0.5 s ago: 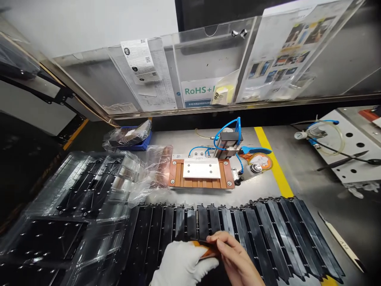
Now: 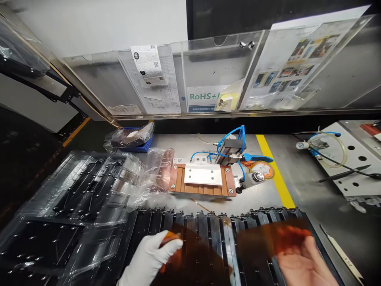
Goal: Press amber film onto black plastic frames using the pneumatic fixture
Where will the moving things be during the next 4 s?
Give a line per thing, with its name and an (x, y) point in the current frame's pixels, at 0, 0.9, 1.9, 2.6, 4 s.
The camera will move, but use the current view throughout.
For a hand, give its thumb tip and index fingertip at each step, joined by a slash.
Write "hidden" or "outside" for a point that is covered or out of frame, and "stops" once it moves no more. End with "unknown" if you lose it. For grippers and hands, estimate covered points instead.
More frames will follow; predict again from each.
amber film strip: (271, 241) (217, 238) (204, 179) (203, 177) (205, 174)
large amber film sheet: (195, 256) (196, 235) stops
left hand: (179, 239)/(176, 249) (206, 229)/(206, 235) (186, 175)/(181, 179) (186, 173)/(181, 176) (131, 242)/(128, 227)
right hand: (310, 235)/(305, 232) (217, 233)/(220, 231) (218, 173)/(223, 179) (217, 170)/(223, 176) unknown

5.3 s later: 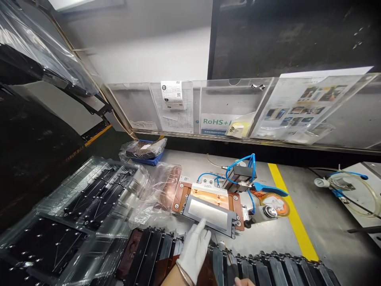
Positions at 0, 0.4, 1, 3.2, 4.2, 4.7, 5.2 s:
black plastic frame: (208, 214) (209, 209) (211, 199) (212, 263) (211, 272) (199, 270) (183, 271)
left hand: (204, 222)/(203, 216) (204, 222)/(212, 219) (199, 214)/(204, 210) (176, 234)/(179, 228) (191, 276)/(200, 265) (168, 269)/(171, 273) outside/(208, 282)

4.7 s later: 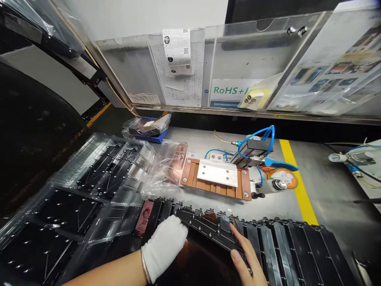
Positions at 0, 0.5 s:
black plastic frame: (210, 232) (194, 232)
left hand: (179, 230)/(182, 233) (212, 247)/(216, 240)
right hand: (234, 246)/(229, 228) (219, 245)/(216, 228)

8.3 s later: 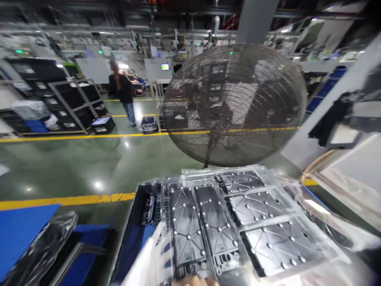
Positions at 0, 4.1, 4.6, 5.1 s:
clear tray of black frames: (244, 226) (240, 227) (97, 254) outside

